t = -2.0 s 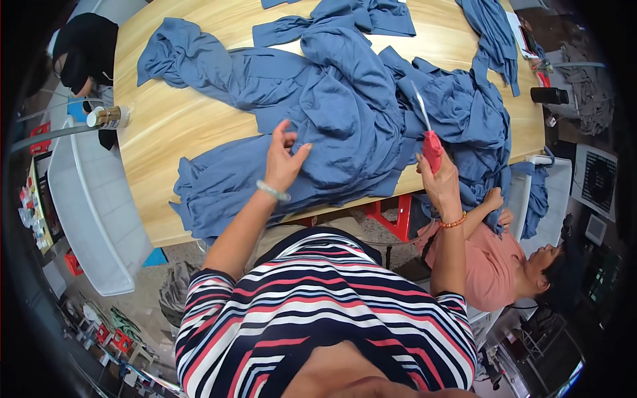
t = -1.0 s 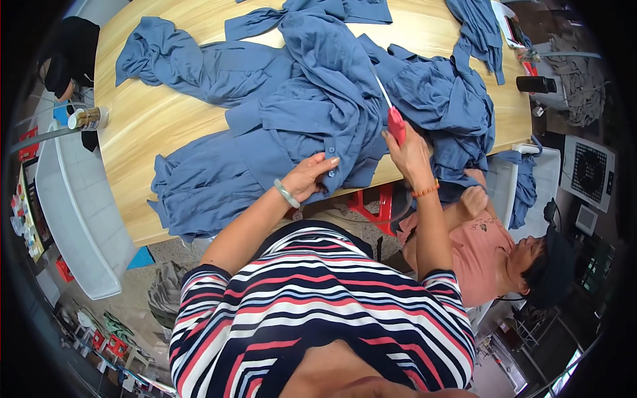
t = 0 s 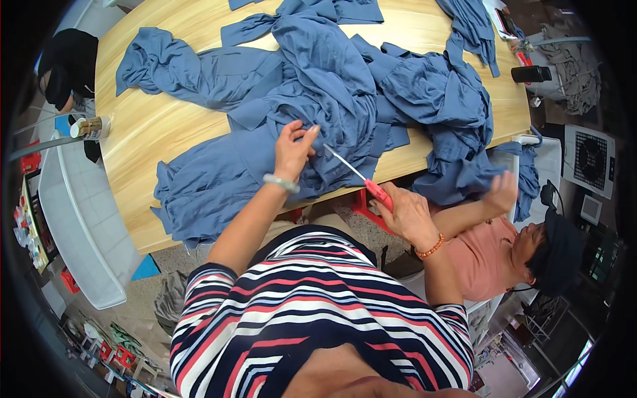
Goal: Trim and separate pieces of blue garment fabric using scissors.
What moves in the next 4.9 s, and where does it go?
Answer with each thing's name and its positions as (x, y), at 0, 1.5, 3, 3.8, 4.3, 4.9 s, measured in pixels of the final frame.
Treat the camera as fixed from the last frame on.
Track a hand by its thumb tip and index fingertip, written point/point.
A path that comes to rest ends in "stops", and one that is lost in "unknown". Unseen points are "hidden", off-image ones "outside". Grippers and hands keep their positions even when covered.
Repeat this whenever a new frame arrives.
red long-nozzle lighter: (371, 187) hidden (219, 116) (212, 113) (209, 134) (197, 135)
blue shirt: (323, 99) (380, 95) hidden hidden hidden hidden
blue shirt: (209, 77) (209, 77) (217, 95) (203, 98) (206, 102) (212, 99)
left hand: (318, 130)/(305, 123) (428, 247)/(450, 239) (183, 107)/(179, 109) (173, 113)/(167, 108) (179, 129)/(180, 128) (178, 132)/(183, 130)
right hand: (377, 203)/(384, 193) (408, 169)/(415, 147) (228, 126)/(222, 108) (221, 123)/(217, 109) (221, 142)/(218, 130) (211, 141)/(213, 129)

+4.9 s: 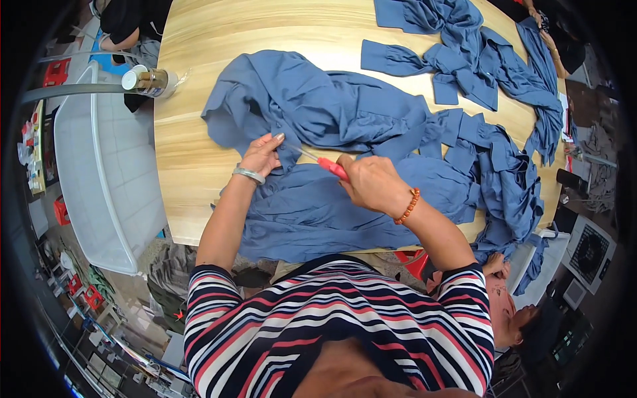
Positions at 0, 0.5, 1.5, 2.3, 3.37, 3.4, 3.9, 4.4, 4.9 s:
red long-nozzle lighter: (326, 164) (348, 139) (393, 92) (492, 179) (470, 203) (467, 205) (436, 176) (445, 172) (459, 168)
blue shirt: (318, 107) (303, 108) (329, 112) (379, 192) stops
blue shirt: (518, 75) (518, 75) (518, 75) (518, 75) (437, 91) (433, 94) (419, 98) (423, 97) (426, 92)
blue shirt: (450, 35) (450, 35) (450, 35) (450, 35) (355, 40) stops
left hand: (279, 135)/(285, 134) (258, 135)/(259, 133) (250, 117)/(247, 95) (382, 112)/(386, 87) (336, 117)/(339, 107) (338, 123)/(341, 111) (385, 121)/(382, 116) (402, 103)/(390, 93) (389, 83)/(402, 64)
right hand: (344, 180)/(349, 167) (360, 160)/(362, 127) (401, 110)/(402, 94) (488, 191)/(493, 185) (468, 215)/(472, 205) (465, 215)/(469, 204) (436, 191)/(445, 186) (442, 186)/(450, 179) (459, 181)/(464, 174)

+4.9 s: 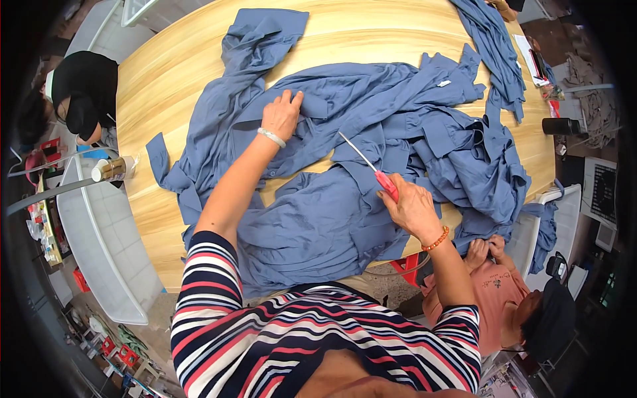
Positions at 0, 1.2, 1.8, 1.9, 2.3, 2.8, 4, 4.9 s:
red long-nozzle lighter: (381, 178) (378, 167) (368, 165) (364, 159) (352, 149) (339, 137) (361, 192) hidden
blue shirt: (343, 104) (334, 102) (342, 105) (340, 102) (341, 102) (343, 100) (329, 99) (324, 271)
left hand: (298, 112)/(302, 89) (224, 86)/(222, 81) (305, 113)/(300, 117) (301, 111)/(299, 116) (291, 105)/(296, 108) (294, 108)/(298, 111) (263, 129)/(256, 123) (163, 370)/(153, 358)
right hand: (383, 193)/(391, 182) (382, 181)/(391, 172) (374, 179)/(385, 172) (370, 175)/(380, 166) (358, 167)/(369, 158) (346, 153)/(357, 146) (363, 209)/(373, 200) (415, 246)/(411, 234)

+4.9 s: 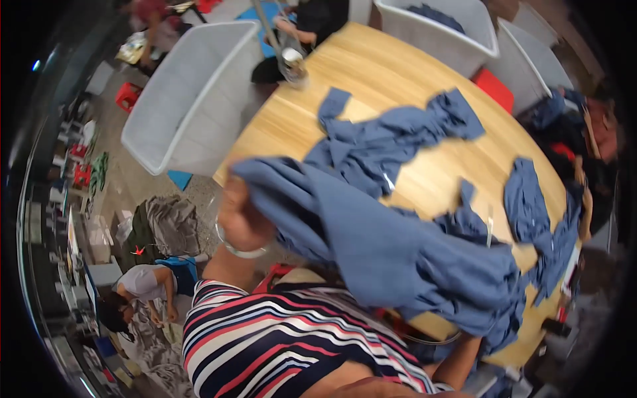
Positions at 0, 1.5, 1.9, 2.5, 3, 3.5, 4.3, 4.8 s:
red long-nozzle lighter: hidden (451, 206) (464, 192) (453, 203) (426, 187) (400, 154) (404, 155) (440, 165)
blue shirt: (388, 249) (353, 223) stops
blue shirt: (388, 137) (411, 143) (433, 155) (400, 157) (395, 145) (396, 138) (394, 130) (402, 131)
left hand: (227, 176)/(241, 156) (406, 142)/(402, 126) (433, 145)/(432, 139) (378, 136)/(373, 136) (381, 129)/(378, 126) (375, 128)/(372, 127) (366, 119)/(364, 114) (364, 129)/(365, 128)
right hand: (455, 274)/(458, 264) (435, 216)/(439, 218) (439, 200)/(454, 200) (448, 213)/(457, 216) (429, 199)/(432, 188) (405, 169)/(410, 165) (402, 167)/(408, 161) (446, 180)/(447, 168)

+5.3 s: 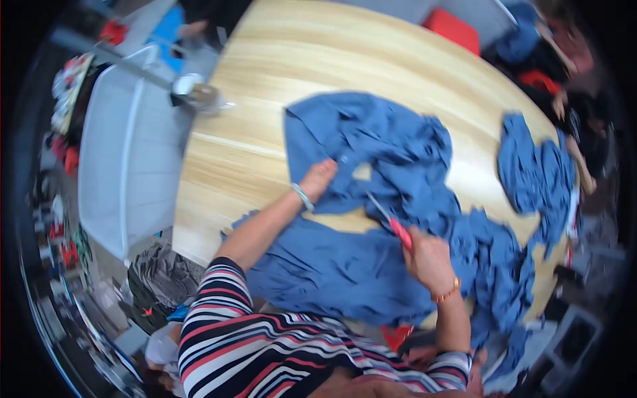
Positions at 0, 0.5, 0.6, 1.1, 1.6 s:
red long-nozzle lighter: (396, 228) (408, 241) (409, 245) (366, 221) hidden
blue shirt: (378, 144) (390, 153) (393, 151) (416, 163) (404, 242)
left hand: (337, 166)/(341, 171) (325, 158)/(324, 133) (329, 147)/(327, 118) (358, 121)/(364, 105) (145, 206)/(137, 160)
right hand: (401, 253)/(406, 242) (416, 259)/(418, 250) (414, 263)/(417, 254) (379, 240)/(381, 227) (458, 263)/(463, 248)

